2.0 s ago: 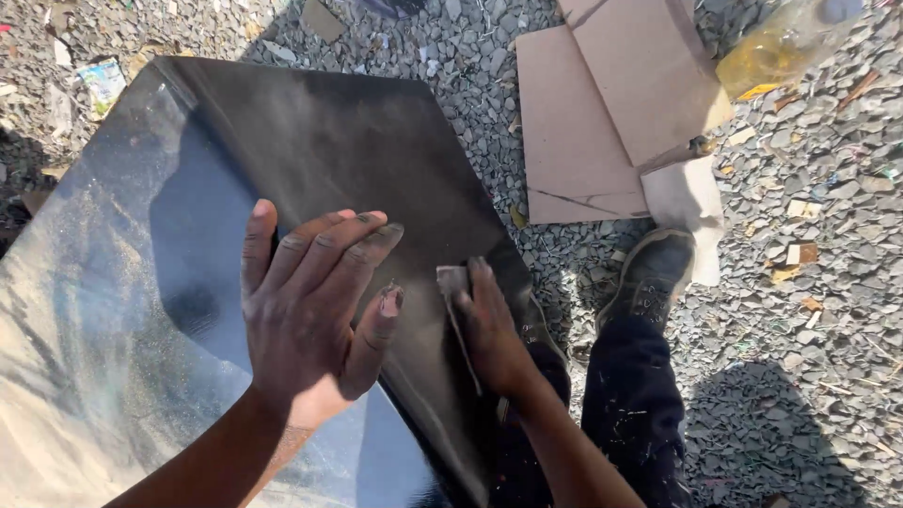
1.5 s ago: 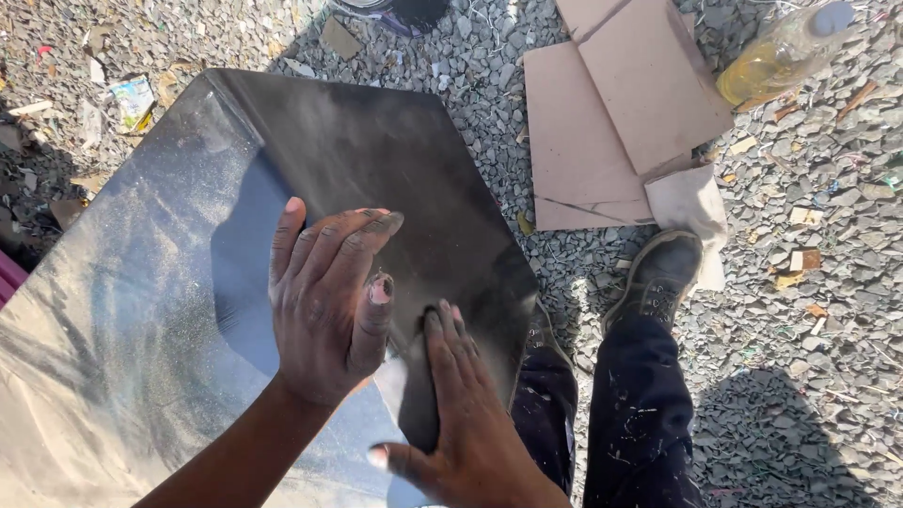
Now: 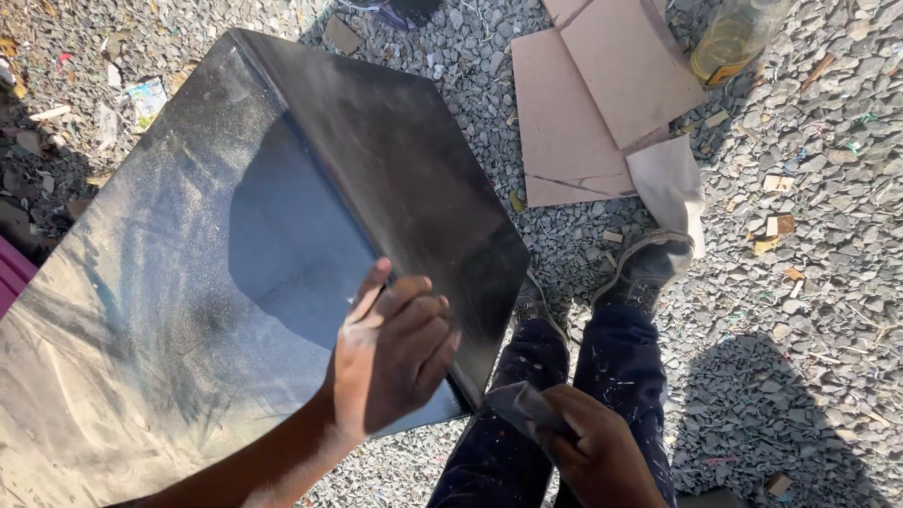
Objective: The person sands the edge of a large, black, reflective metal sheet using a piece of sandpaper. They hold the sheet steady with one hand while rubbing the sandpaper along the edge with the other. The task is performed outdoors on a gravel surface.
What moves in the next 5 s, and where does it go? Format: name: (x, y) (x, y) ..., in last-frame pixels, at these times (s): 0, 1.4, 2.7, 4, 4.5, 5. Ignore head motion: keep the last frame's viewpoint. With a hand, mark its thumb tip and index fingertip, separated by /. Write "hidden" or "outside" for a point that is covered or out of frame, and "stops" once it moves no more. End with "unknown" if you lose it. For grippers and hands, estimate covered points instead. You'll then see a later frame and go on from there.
folded dark gray sandpaper: (522, 409) (471, 308) (535, 397) (484, 380) (446, 306) (457, 319)
left hand: (455, 335)/(446, 338) (461, 400)/(388, 403) (456, 397)/(380, 413) (457, 387)/(392, 406) (428, 381)/(413, 350) (414, 351)/(412, 373)
right hand: (538, 436)/(524, 413) (445, 326)/(463, 322) (522, 396)/(522, 391) (495, 424)/(478, 385) (464, 345)/(446, 303) (476, 368)/(448, 330)

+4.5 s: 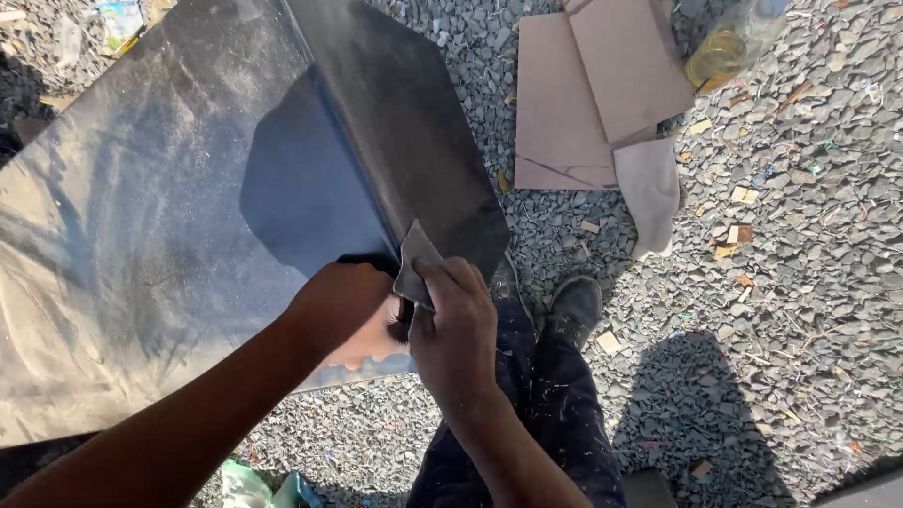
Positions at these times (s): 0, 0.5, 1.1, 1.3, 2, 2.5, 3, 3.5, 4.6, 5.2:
folded dark gray sandpaper: (416, 268) (426, 282) (448, 325) (404, 230) (459, 341) (464, 327) (478, 335) (477, 342) (464, 341) (437, 273)
left hand: (389, 342)/(379, 309) (378, 309)/(374, 330) (371, 307)/(366, 328) (420, 353)/(382, 320) (425, 349)/(359, 346) (432, 353)/(354, 339) (426, 345)/(357, 345) (426, 345)/(355, 337) (416, 348)/(350, 347) (389, 322)/(373, 322)
right hand: (430, 309)/(417, 264) (439, 332)/(415, 291) (444, 359)/(433, 335) (415, 257)/(402, 225) (458, 386)/(446, 350) (459, 359)/(454, 325) (465, 327)/(454, 316) (460, 372)/(443, 339) (445, 366)/(435, 339) (424, 297)/(411, 273)

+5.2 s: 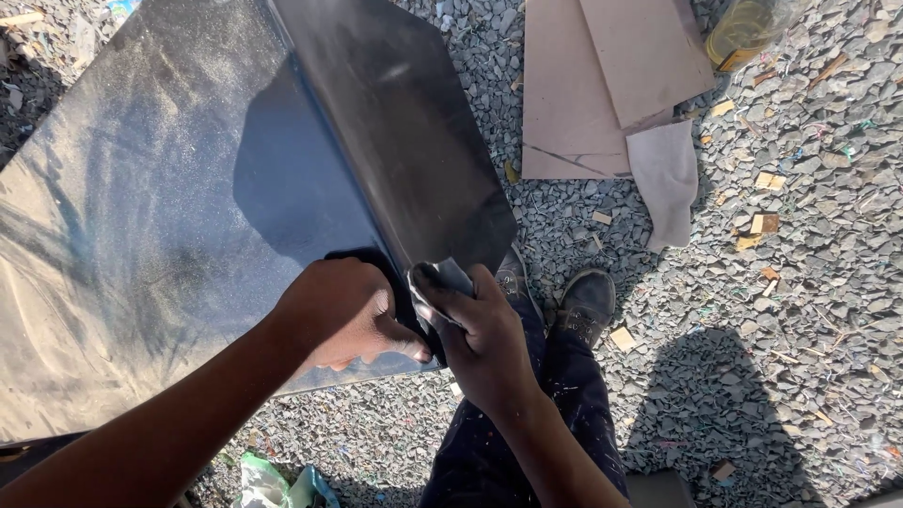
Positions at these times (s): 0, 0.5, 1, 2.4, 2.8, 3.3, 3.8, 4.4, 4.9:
folded dark gray sandpaper: (440, 282) (439, 279) (490, 355) (439, 259) (489, 270) (444, 263) (437, 263) (431, 256) (420, 139)
left hand: (391, 333)/(375, 334) (422, 361)/(361, 356) (433, 361)/(358, 353) (436, 376)/(374, 360) (430, 294)/(358, 358) (418, 289)/(364, 359) (440, 309)/(360, 332) (445, 181)/(427, 159) (459, 96)/(431, 63)
right hand: (427, 308)/(413, 282) (434, 309)/(417, 277) (497, 350)/(478, 353) (427, 266)/(448, 272) (468, 310)/(481, 271) (433, 305)/(444, 249) (439, 303)/(438, 243) (433, 279)/(451, 236) (413, 134)/(433, 111)

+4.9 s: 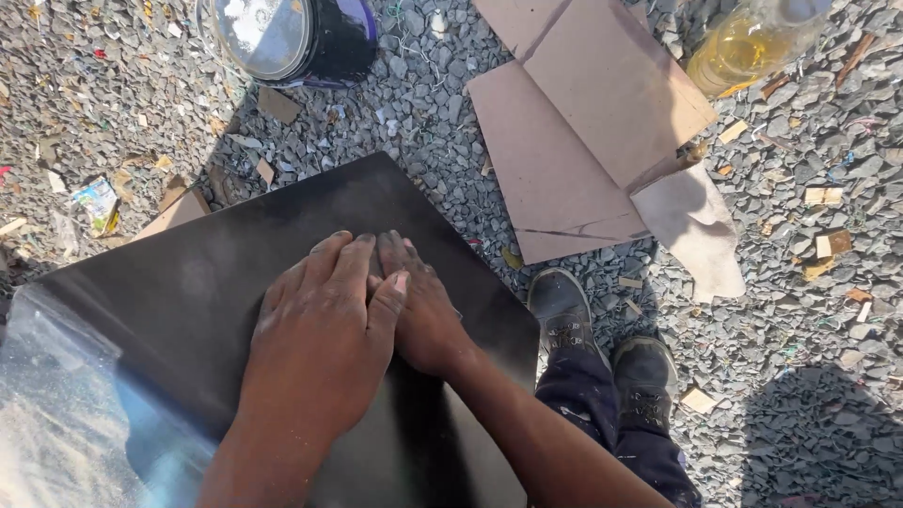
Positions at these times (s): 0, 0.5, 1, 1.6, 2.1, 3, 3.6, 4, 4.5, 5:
folded dark gray sandpaper: (378, 279) (317, 224) (386, 272) (416, 235) (463, 287) (437, 378) (413, 371) (254, 290) (360, 310) (303, 332)
left hand: (394, 289)/(356, 247) (407, 284)/(342, 234) (235, 246)/(203, 271) (275, 236)/(252, 263) (272, 214)/(275, 268) (239, 252)/(227, 300) (110, 258)/(175, 323) (72, 263)/(177, 307) (119, 285)/(187, 311) (127, 291)/(168, 323)
right hand: (369, 284)/(385, 239) (320, 249)/(344, 210) (392, 266)/(403, 234) (421, 221)/(425, 218) (469, 280)/(470, 279) (437, 377)/(452, 338) (395, 366)/(424, 322) (225, 292)/(262, 235) (387, 312)/(365, 269) (289, 366)/(286, 342)

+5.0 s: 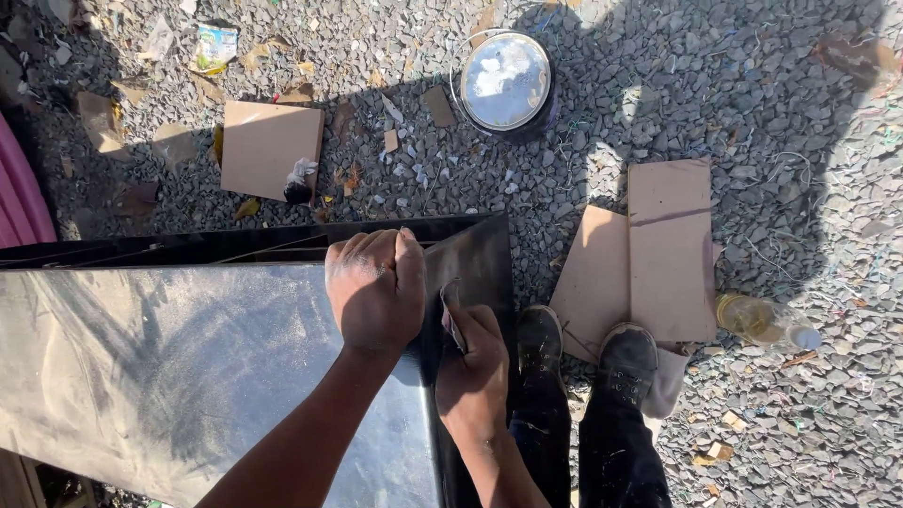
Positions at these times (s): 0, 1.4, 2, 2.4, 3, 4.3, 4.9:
folded dark gray sandpaper: (453, 316) (461, 359) (461, 338) (465, 335) (494, 282) (449, 281) (453, 329)
right hand: (431, 333)/(434, 313) (453, 300)/(455, 306) (453, 303)/(467, 310) (459, 269)/(473, 283) (478, 282)/(488, 268) (445, 306)/(461, 263) (451, 335)/(464, 295)

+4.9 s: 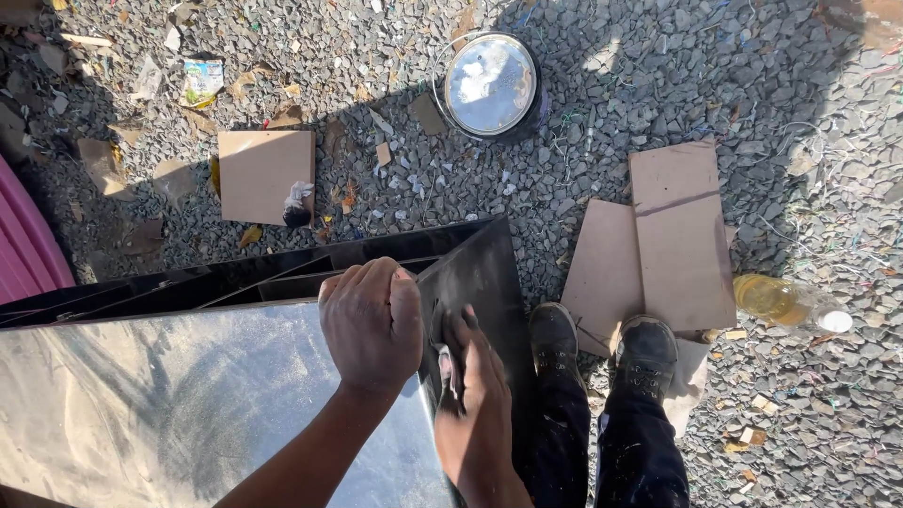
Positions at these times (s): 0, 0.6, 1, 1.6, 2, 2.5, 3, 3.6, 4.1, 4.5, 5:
folded dark gray sandpaper: (449, 360) (454, 365) (450, 371) (463, 334) (456, 328) (459, 354) (461, 316) (489, 279) (461, 336) (439, 357) (462, 288)
left hand: (396, 280)/(402, 306) (394, 277)/(394, 308) (397, 279)/(396, 309) (396, 279)/(397, 306) (398, 277)/(400, 306) (401, 273)/(407, 305) (404, 269)/(406, 301) (394, 267)/(401, 295) (427, 263)/(397, 296) (422, 247)/(438, 257) (419, 237)/(441, 260)
right hand: (447, 366)/(456, 324) (452, 385)/(450, 350) (450, 385)/(458, 347) (444, 364)/(454, 311) (440, 328)/(441, 307) (440, 337)/(432, 337) (450, 307)/(438, 303) (486, 279)/(482, 261) (439, 374)/(443, 319) (434, 396)/(428, 325) (456, 311)/(457, 263)

